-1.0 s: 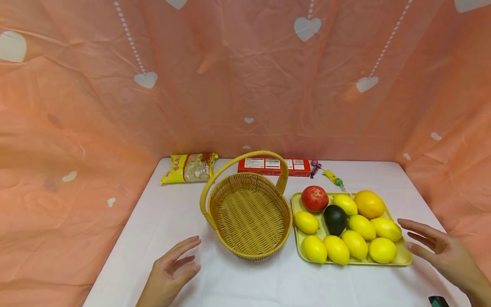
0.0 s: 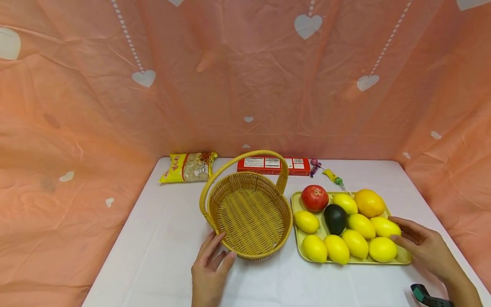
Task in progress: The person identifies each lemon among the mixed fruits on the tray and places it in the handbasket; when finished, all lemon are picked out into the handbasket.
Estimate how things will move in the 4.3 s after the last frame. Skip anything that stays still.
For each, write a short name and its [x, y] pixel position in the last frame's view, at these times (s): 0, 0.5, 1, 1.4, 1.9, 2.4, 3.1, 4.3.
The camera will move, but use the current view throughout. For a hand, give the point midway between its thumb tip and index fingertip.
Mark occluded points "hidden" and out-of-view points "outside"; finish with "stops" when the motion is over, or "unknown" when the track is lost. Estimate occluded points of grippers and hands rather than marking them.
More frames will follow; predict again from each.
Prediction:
yellow lemon: [385, 228] [389, 230] [384, 216] [324, 204] [270, 215] [246, 236] [248, 220] [248, 220]
right hand: [387, 229] [391, 230] [388, 214] [326, 202] [270, 213] [241, 236] [268, 213] [383, 228]

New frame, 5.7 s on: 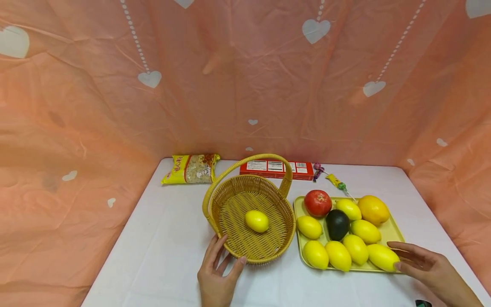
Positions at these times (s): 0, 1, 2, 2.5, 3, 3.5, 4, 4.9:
yellow lemon: [384, 258] [337, 230] [248, 246] [246, 241] stops
right hand: [389, 254] [337, 228] [244, 245] [273, 222] [327, 224] [373, 222] [373, 225] [370, 228]

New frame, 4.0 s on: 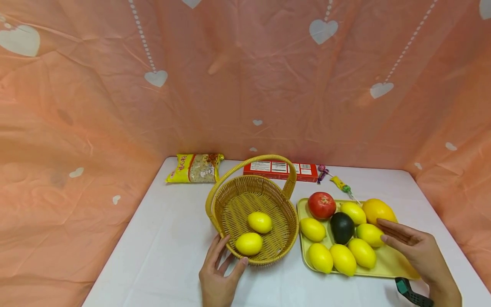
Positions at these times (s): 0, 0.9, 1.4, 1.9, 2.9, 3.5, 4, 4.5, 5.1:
yellow lemon: [371, 235] [374, 235] [352, 229] [305, 233] [259, 247] [253, 245] stops
right hand: [378, 229] [375, 232] [352, 225] [303, 229] [252, 246] [290, 227] [344, 233] [371, 247] [365, 249]

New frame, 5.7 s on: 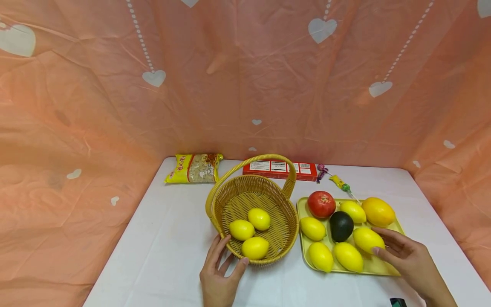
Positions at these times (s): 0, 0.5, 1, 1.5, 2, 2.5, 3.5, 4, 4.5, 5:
yellow lemon: [369, 240] [330, 225] [297, 228] [278, 239] [258, 247] [262, 247] stops
yellow lemon: [348, 257] [348, 257] [348, 257] [348, 257] [348, 257] [348, 257] [348, 257] [349, 252] [352, 253] [331, 237]
right hand: [368, 238] [329, 223] [295, 227] [273, 239] [253, 246] [276, 228] [351, 240] [354, 246] [351, 249] [331, 233]

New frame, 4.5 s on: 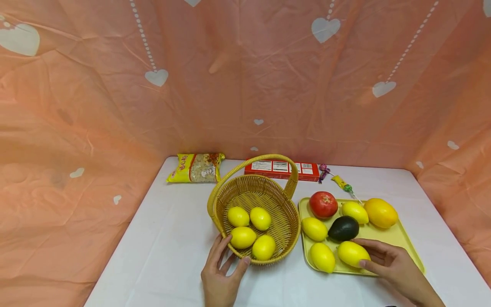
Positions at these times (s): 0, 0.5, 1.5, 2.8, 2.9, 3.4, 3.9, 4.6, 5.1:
yellow lemon: [354, 254] [333, 239] [285, 234] [264, 246] stops
yellow lemon: [323, 258] [323, 258] [323, 258] [323, 258] [323, 258] [323, 258] [323, 258] [323, 256] [315, 234]
right hand: [353, 250] [333, 233] [278, 231] [301, 220] [311, 220] [340, 246] [334, 256] [318, 252] [313, 230]

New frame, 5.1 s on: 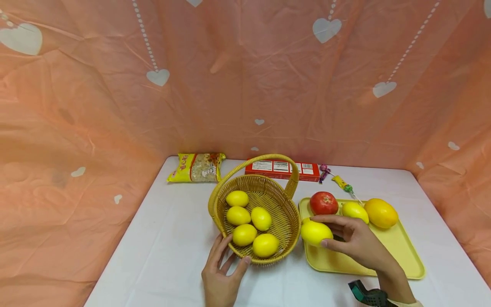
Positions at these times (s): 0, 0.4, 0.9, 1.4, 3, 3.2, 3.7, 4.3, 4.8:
yellow lemon: [316, 234] [297, 227] [284, 228] [271, 229] [268, 242] stops
yellow lemon: [356, 212] [356, 212] [356, 212] [356, 212] [356, 212] [356, 212] [351, 209] [344, 204] [350, 196]
right hand: [314, 230] [293, 225] [277, 230] [264, 231] [354, 207] [366, 211] [350, 208] [341, 200] [348, 193]

